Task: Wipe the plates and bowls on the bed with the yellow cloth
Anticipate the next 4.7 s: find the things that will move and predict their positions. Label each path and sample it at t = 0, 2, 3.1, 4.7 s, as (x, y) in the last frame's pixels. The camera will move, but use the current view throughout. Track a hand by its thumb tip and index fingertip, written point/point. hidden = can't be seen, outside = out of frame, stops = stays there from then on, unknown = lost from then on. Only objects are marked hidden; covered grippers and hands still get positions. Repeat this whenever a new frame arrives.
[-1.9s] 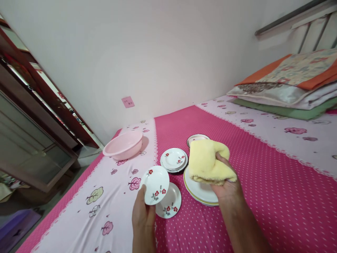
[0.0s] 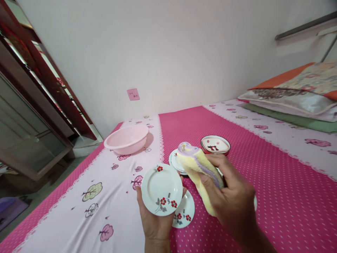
yellow cloth: (200, 172) (167, 208) (173, 212) (151, 203)
small white plate with red flowers: (162, 189) (155, 189) hidden (149, 189)
left hand: (138, 186)/(153, 172) (142, 195)/(151, 197) unknown
right hand: (203, 169)/(199, 159) (156, 224)/(147, 215) (157, 234)/(152, 231) (156, 217)/(143, 192)

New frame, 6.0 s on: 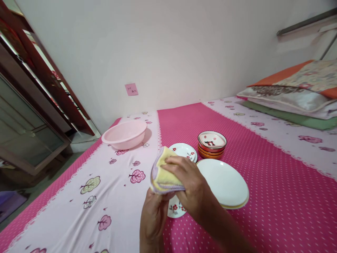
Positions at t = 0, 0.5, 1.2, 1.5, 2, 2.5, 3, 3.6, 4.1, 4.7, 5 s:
yellow cloth: (166, 172) (172, 177) (176, 170) (180, 167) (167, 175) (191, 183) (162, 191) (199, 173) (188, 202) (164, 184) (213, 158)
small white plate with red flowers: (156, 176) (154, 174) (173, 179) (170, 172) (170, 184) (167, 173) (166, 171) (169, 175) (160, 181) (158, 179) (165, 180)
right hand: (176, 180)/(160, 168) (175, 181)/(163, 173) (182, 173)/(169, 164) (189, 176)/(177, 169) (173, 181)/(161, 178) (190, 172)/(183, 165) (172, 194)/(161, 197) (198, 160)/(195, 158) (168, 183)/(168, 175) (174, 197)/(159, 188) (220, 144)/(217, 142)

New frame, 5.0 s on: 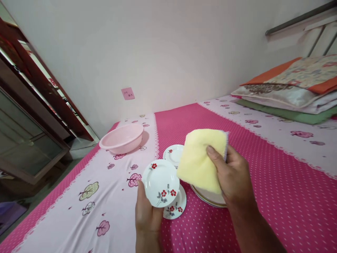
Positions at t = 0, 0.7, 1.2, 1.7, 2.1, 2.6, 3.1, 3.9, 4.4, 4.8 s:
yellow cloth: (203, 159) (250, 148) (252, 147) (245, 147) (239, 147) (240, 148) (241, 147) (233, 149) (210, 154) (182, 157)
small white plate with red flowers: (161, 183) (163, 163) (172, 153) (175, 153) stops
small white plate with red flowers: (174, 203) (174, 203) (174, 203) (174, 203) (174, 203) (174, 203) (174, 203) (168, 192) (170, 180) (159, 181)
left hand: (142, 179)/(152, 170) (160, 169)/(161, 165) (167, 152)/(167, 153) (167, 152)/(164, 153) (182, 164)/(181, 158) (180, 164)/(182, 160) (167, 171)/(155, 166) (158, 187)/(155, 187) (151, 179)/(163, 168) (142, 178)/(153, 166)
right hand: (207, 145)/(207, 143) (272, 135)/(257, 132) (273, 134)/(255, 132) (265, 134)/(248, 133) (258, 136)/(246, 134) (259, 135)/(244, 134) (260, 135)/(247, 134) (248, 136)/(237, 134) (220, 143)/(216, 142) (188, 162)/(184, 152)

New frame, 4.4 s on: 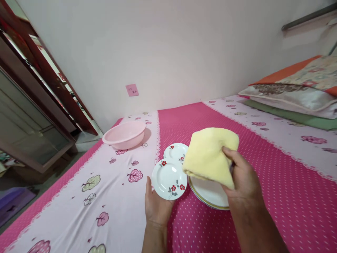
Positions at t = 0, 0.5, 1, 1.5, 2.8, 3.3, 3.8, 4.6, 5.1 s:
yellow cloth: (211, 156) (181, 157) (156, 185) (161, 173) (154, 197) (175, 165) (163, 174) (161, 176) (177, 181)
small white plate with red flowers: (169, 179) (158, 179) (150, 181) (165, 187) hidden (165, 183) (169, 186) (152, 173) (157, 170)
left hand: (150, 176)/(162, 166) (141, 175)/(153, 164) (137, 176)/(150, 166) (154, 176)/(166, 164) unknown
right hand: (222, 146)/(218, 144) (187, 162)/(183, 152) (166, 199)/(153, 196) (167, 179)/(154, 168) (166, 208)/(147, 205) (181, 179)/(168, 171) (169, 178)/(155, 169) (167, 184)/(158, 171) (173, 165)/(172, 159)

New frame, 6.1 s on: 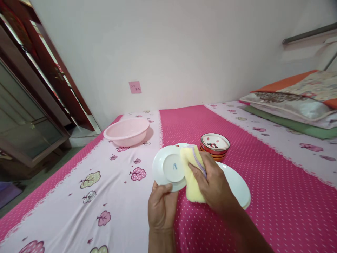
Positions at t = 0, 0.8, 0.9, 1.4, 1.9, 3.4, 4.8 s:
yellow cloth: (193, 173) (171, 177) (170, 176) (201, 163) (189, 167) (187, 173) (201, 201)
small white plate with red flowers: (171, 168) (164, 169) (166, 169) (194, 178) (170, 170) (167, 170) (170, 174)
left hand: (170, 181)/(161, 161) (151, 175)/(160, 161) (156, 175)/(165, 160) (177, 172)/(190, 163) (152, 172)/(161, 161) stops
right hand: (193, 163)/(189, 153) (184, 186)/(168, 183) (178, 183)/(165, 181) (202, 164)/(197, 154) (196, 176)/(185, 169) (192, 181)/(183, 179) (182, 177)/(180, 170)

